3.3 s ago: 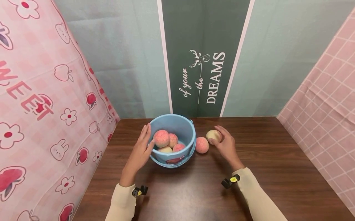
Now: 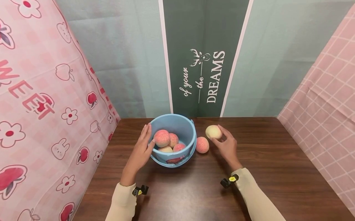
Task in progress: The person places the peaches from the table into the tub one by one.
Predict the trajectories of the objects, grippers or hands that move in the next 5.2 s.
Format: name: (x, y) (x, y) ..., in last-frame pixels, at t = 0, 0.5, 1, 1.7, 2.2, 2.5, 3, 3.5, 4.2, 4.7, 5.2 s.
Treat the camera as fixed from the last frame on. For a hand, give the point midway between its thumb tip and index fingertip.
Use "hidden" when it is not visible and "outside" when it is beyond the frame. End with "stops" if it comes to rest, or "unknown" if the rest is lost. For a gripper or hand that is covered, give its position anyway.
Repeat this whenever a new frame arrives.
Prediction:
pale yellow and pink peach: (214, 133) (212, 131) (210, 129) (208, 127) (206, 127) (204, 127) (200, 128) (195, 129) (188, 132) (185, 135) (183, 136)
right hand: (219, 133) (218, 132) (216, 129) (214, 127) (211, 128) (209, 128) (205, 128) (201, 131) (193, 134) (190, 137) (187, 139)

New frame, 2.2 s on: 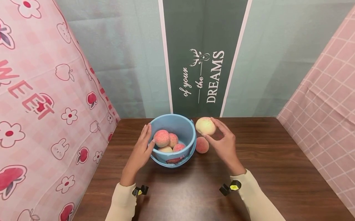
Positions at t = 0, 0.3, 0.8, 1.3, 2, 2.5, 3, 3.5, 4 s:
pale yellow and pink peach: (206, 126) (203, 127) (200, 127) (195, 129) (188, 132) (185, 135) (183, 136) (177, 143) (172, 149)
right hand: (211, 127) (209, 128) (205, 128) (200, 130) (193, 133) (190, 137) (187, 139) (184, 141) (187, 141)

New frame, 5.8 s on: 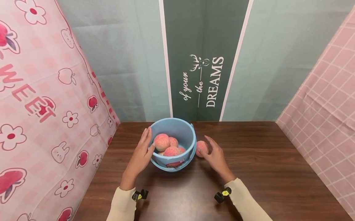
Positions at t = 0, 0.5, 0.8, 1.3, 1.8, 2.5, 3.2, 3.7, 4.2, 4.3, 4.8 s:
pink peach: (201, 149) (202, 148) (202, 148) (202, 148) (202, 148) (202, 149) (203, 146) (205, 143) (204, 140) (205, 139) (204, 137)

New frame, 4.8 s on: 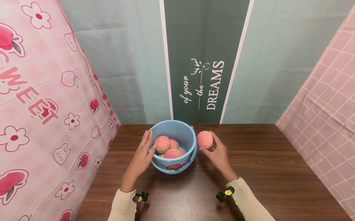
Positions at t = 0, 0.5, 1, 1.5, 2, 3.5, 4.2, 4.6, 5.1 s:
pink peach: (205, 140) (204, 138) (204, 137) (205, 136) (205, 133) (194, 132) (192, 132) (191, 133) (189, 134)
right hand: (209, 141) (209, 140) (208, 138) (209, 137) (209, 135) (198, 133) (196, 133) (194, 134) (192, 135)

